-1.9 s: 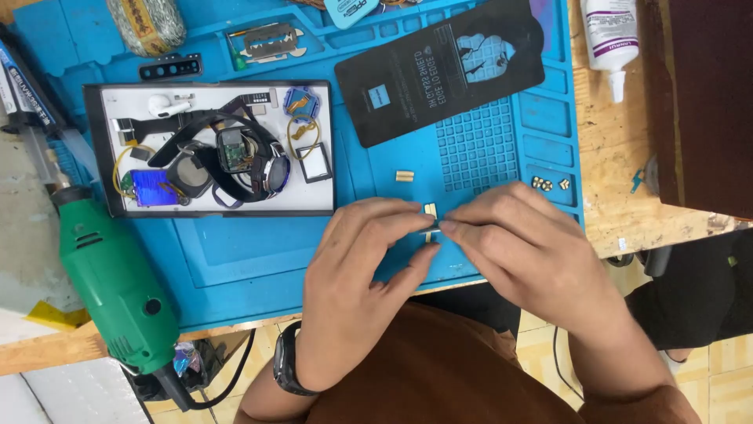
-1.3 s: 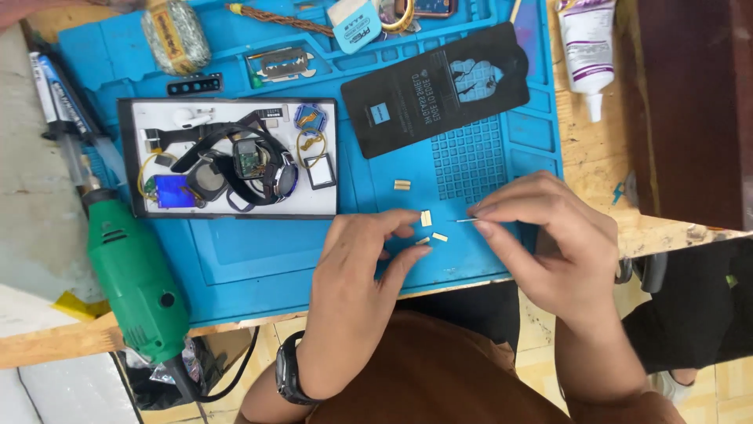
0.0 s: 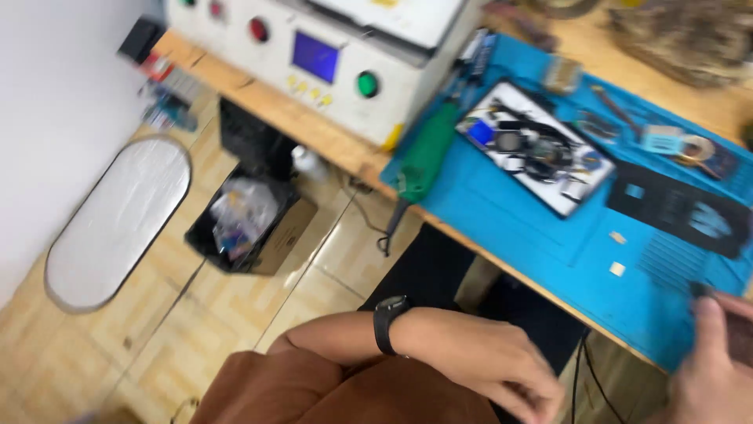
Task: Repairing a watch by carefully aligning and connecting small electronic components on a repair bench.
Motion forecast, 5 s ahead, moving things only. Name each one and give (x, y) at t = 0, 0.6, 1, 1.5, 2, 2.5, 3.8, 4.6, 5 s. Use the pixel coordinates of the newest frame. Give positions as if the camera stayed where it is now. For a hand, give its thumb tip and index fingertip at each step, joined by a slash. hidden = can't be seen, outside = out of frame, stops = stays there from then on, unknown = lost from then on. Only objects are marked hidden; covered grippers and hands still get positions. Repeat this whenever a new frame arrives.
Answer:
thin metal razor blade: (701, 290) (674, 284) (717, 304) outside outside (695, 301) (678, 299) (670, 309) (670, 307)
small gold connector block: (618, 269) (618, 269) (618, 269) (614, 288) (621, 300) (629, 312) (634, 318) (640, 323) hidden
left hand: outside/(536, 423) (196, 230)/(196, 230) unknown
right hand: (677, 278)/(700, 290) (685, 296)/(691, 297) (731, 312)/(730, 299) outside (750, 332)/outside (704, 316)/(700, 298) (694, 309)/(684, 297) (685, 320)/(688, 315) (686, 322)/(686, 314)

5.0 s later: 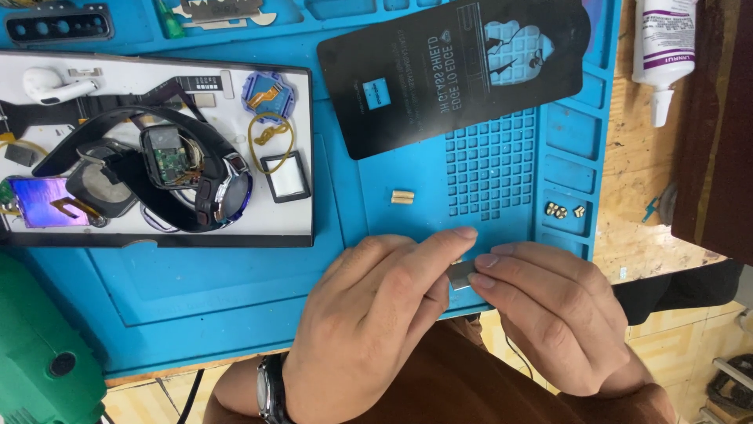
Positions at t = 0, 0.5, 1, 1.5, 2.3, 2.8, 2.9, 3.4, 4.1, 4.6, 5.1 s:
right hand: (488, 286)/(482, 273) (488, 284)/(482, 272) (489, 276)/(481, 269) (492, 266)/(487, 266) (486, 265)/(479, 266) (488, 267)/(479, 262) (487, 271)/(479, 262) (486, 280)/(479, 266) (491, 290)/(475, 267) (480, 276)/(475, 265) (490, 261)/(482, 262)

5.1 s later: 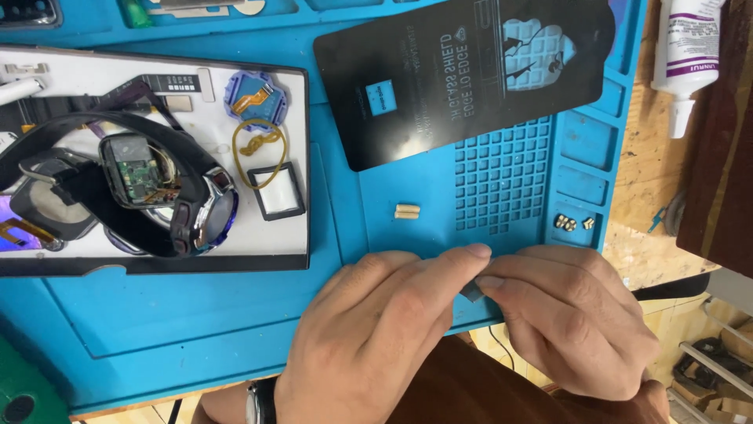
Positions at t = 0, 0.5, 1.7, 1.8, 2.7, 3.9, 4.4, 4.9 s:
thin metal razor blade: (473, 290) (471, 287) (467, 287) (466, 286) (471, 289) (465, 288) (459, 303) (460, 305)
left hand: (448, 277)/(474, 247) (445, 285)/(474, 249) (443, 288)/(470, 258) (443, 289)/(469, 257) (441, 293)/(465, 269) (456, 361)/(472, 343) (459, 370)/(478, 348) (464, 374)/(482, 345)
right hand: (502, 280)/(492, 281) (508, 290)/(487, 283) (510, 291)/(480, 284) (513, 293)/(480, 282) (497, 278)/(483, 287) (491, 291)/(479, 293) (495, 305)/(471, 302) (495, 305)/(473, 306)

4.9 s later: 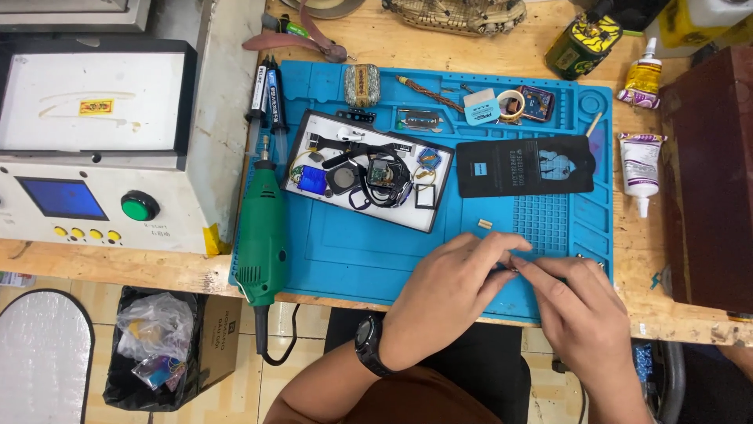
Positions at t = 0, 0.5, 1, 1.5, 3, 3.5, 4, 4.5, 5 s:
thin metal razor blade: (513, 269) (518, 268) (522, 265) (526, 262) (523, 261) (521, 260) (522, 260) (524, 256) hidden
left hand: (513, 276)/(523, 248) (515, 273)/(525, 247) (520, 267)/(526, 247) (519, 262)/(531, 253) (513, 256)/(521, 259) (512, 254)/(518, 260) (508, 252)/(518, 258) (516, 255)/(525, 258) (517, 257)/(530, 252)
right hand: (535, 276)/(521, 262) (531, 277)/(528, 265) (541, 273)/(531, 259) (541, 264)/(531, 254) (535, 252)/(526, 258) stops

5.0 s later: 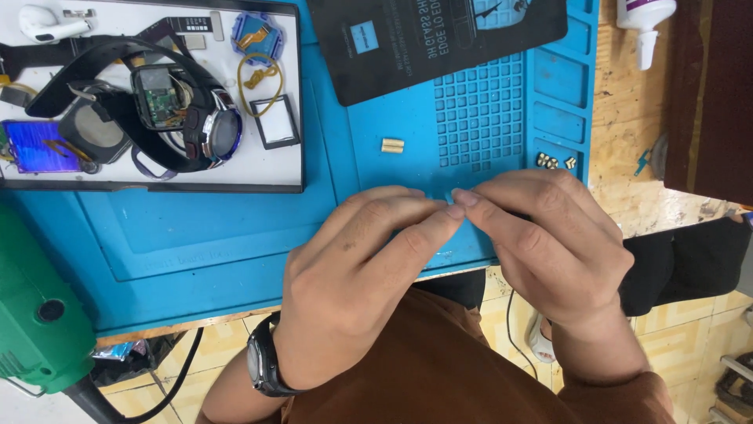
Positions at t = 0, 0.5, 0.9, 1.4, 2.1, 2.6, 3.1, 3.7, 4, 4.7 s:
left hand: (435, 225)/(456, 212) (443, 227)/(456, 211) (434, 222)/(451, 212) (431, 217)/(446, 218) (431, 213)/(442, 225) (429, 211)/(438, 223) (427, 212)/(435, 229) (421, 211)/(437, 226) (421, 211)/(434, 228) (437, 222)/(446, 223)

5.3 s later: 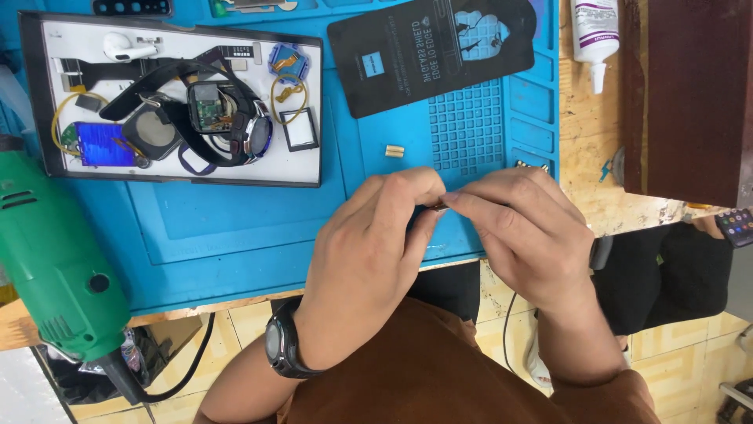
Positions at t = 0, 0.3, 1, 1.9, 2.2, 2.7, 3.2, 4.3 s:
small gold connector block: hidden hidden (444, 196) (439, 200) (437, 201) hidden hidden (445, 214)
left hand: (434, 210)/(433, 196) (436, 210)/(427, 207) (438, 203)/(428, 193) (433, 204)/(421, 203) (434, 206)/(421, 203) (435, 203)/(418, 205) (432, 220)/(434, 216) (439, 221)/(434, 234)

